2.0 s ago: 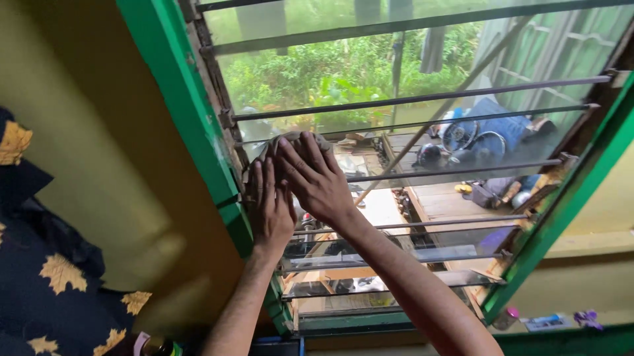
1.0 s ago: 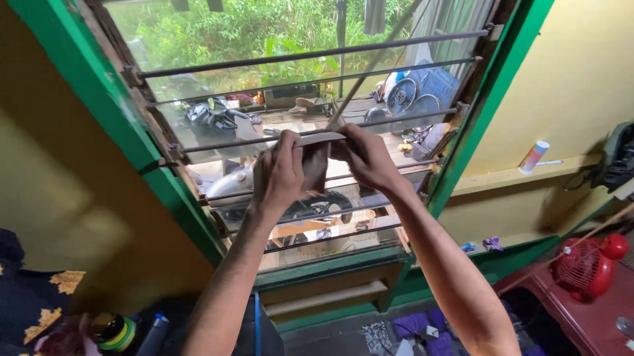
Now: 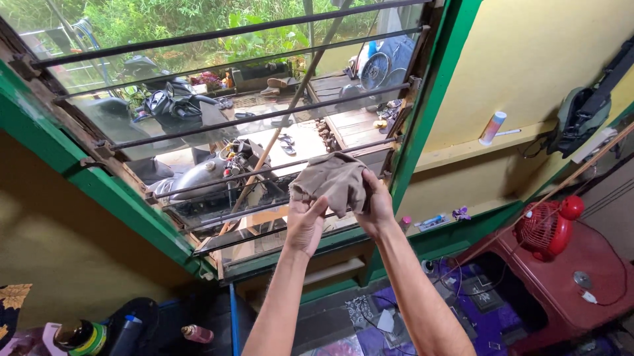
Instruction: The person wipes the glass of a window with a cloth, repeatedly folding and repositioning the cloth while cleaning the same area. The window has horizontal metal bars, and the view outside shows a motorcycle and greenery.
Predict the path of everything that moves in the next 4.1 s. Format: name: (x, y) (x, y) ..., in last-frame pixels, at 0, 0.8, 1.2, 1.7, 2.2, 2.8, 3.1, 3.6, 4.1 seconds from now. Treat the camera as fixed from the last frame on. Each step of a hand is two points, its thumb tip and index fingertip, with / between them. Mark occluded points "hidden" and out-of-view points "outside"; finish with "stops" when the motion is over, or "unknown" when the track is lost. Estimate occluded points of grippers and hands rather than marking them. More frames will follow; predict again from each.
grey-brown cloth: (331, 181) (323, 206) (318, 200) (319, 215) (299, 211) (294, 212) (292, 212) (300, 218) (309, 220)
left hand: (329, 197)/(313, 173) (317, 199)/(306, 193) (311, 210)/(305, 214) (287, 216)/(268, 213) (297, 202)/(287, 207) (280, 195)/(285, 195) (289, 200)/(290, 196) (285, 205)/(282, 201) (295, 208)/(294, 212)
right hand: (359, 164)/(357, 169) (331, 191)/(327, 187) (333, 178)/(332, 179) (350, 173)/(350, 175) (304, 199)/(305, 196) (299, 206)/(292, 220) (306, 200)/(301, 210) (307, 211)/(309, 209) (320, 210)/(322, 202)

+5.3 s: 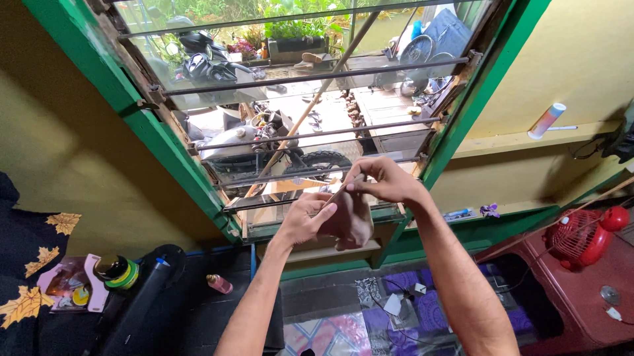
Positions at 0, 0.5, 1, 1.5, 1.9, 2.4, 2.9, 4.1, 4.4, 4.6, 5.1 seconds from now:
grey-brown cloth: (350, 215) (352, 209) (349, 204) (339, 191) (335, 193) (324, 206) (316, 190) (282, 49) (287, 64) (297, 65) (309, 70)
left hand: (334, 206)/(333, 214) (337, 216)/(326, 227) (334, 207)/(329, 226) (320, 207)/(313, 202) (308, 199)/(303, 188) (307, 220)/(305, 194) (288, 186)/(296, 179) (248, 36)/(246, 52) (249, 62)/(255, 51) (272, 71)/(269, 54) (291, 89)/(280, 74)
right hand: (345, 191)/(347, 189) (356, 185)/(355, 181) (352, 179)/(351, 174) (358, 181)/(357, 176) (359, 182)/(355, 171) (339, 221)/(338, 211) (326, 201)/(323, 195) (340, 47)/(314, 20) (337, 84)/(315, 45) (339, 88)/(324, 58) (338, 79)/(333, 79)

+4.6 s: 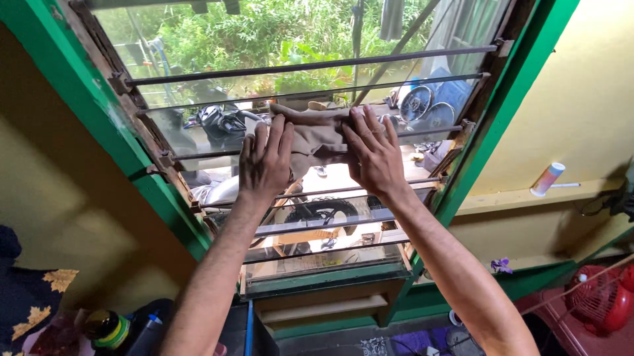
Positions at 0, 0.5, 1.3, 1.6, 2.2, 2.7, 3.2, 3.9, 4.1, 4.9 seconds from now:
grey-brown cloth: (315, 133) (325, 134) (363, 108) (362, 114) (371, 110) (366, 110) (361, 117) (369, 106) stops
left hand: (292, 139)/(290, 124) (308, 151)/(298, 138) (343, 125)/(344, 91) (356, 133)/(345, 97) (357, 145)/(358, 101) (358, 138)/(352, 103) (358, 138)/(342, 112) (355, 132)/(350, 99) (355, 133)/(350, 100) (357, 123)/(367, 93)
right hand: (354, 150)/(340, 125) (353, 142)/(348, 142) (403, 128)/(386, 96) (377, 153)/(381, 116) (407, 105)/(408, 93) (395, 114)/(400, 91) (379, 139)/(379, 126) (378, 113)/(387, 98) (359, 140)/(387, 91) (371, 133)/(378, 95)

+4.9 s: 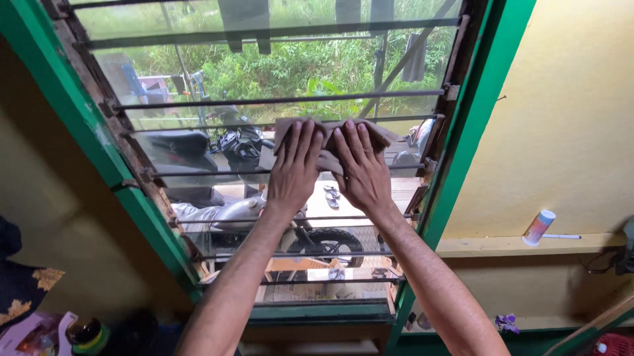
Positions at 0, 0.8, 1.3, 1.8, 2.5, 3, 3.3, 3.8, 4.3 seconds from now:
grey-brown cloth: (329, 141) (303, 140) (226, 146) (252, 143) (356, 137) (353, 137) (318, 140) (246, 142) (225, 144)
left hand: (315, 156)/(321, 130) (294, 164)/(295, 134) (216, 173)/(213, 144) (248, 168)/(245, 139) (347, 160)/(347, 130) (343, 163)/(343, 131) (310, 168)/(309, 136) (238, 168)/(235, 139) (214, 170)/(212, 141)
right hand: (332, 167)/(334, 132) (305, 166)/(306, 133) (235, 174)/(228, 142) (263, 164)/(253, 136) (360, 159)/(362, 129) (348, 161)/(357, 128) (314, 165)/(324, 131) (246, 167)/(251, 134) (238, 167)/(231, 137)

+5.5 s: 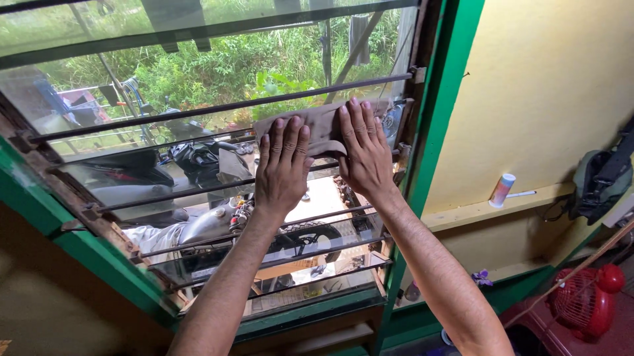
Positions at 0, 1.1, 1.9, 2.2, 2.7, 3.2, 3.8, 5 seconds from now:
grey-brown cloth: (323, 132) (231, 146) (161, 159) (200, 150) (274, 135) (337, 123) (290, 134) (160, 161)
left hand: (314, 158)/(307, 125) (219, 178)/(211, 146) (161, 193)/(154, 163) (200, 183)/(195, 153) (272, 168)/(269, 138) (332, 154)/(330, 122) (281, 166)/(277, 136) (158, 198)/(148, 167)
right hand: (335, 151)/(339, 108) (238, 169)/(247, 129) (176, 182)/(168, 147) (215, 174)/(209, 139) (289, 158)/(286, 125) (349, 145)/(350, 111) (295, 158)/(296, 123) (178, 180)/(168, 150)

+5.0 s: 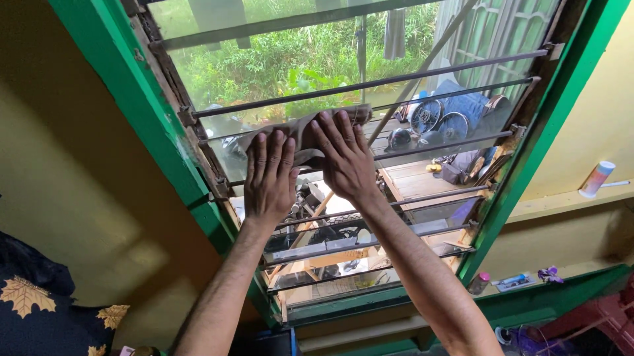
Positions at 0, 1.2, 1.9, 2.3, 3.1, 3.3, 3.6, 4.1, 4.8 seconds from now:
grey-brown cloth: (302, 134) (467, 105) (420, 116) (354, 128) (273, 143) (301, 134) (354, 125) (437, 112) (481, 101)
left hand: (298, 170)/(292, 139) (463, 136)/(464, 103) (412, 149)/(412, 118) (348, 162)/(345, 132) (276, 177)/(264, 148) (302, 172)/(294, 141) (353, 161)/(346, 131) (436, 146)/(430, 113) (474, 136)/(475, 104)
right hand: (313, 154)/(311, 123) (480, 126)/(484, 89) (421, 137)/(427, 103) (355, 152)/(357, 118) (282, 165)/(276, 135) (310, 157)/(306, 127) (365, 148)/(362, 118) (442, 136)/(445, 102) (477, 130)/(485, 96)

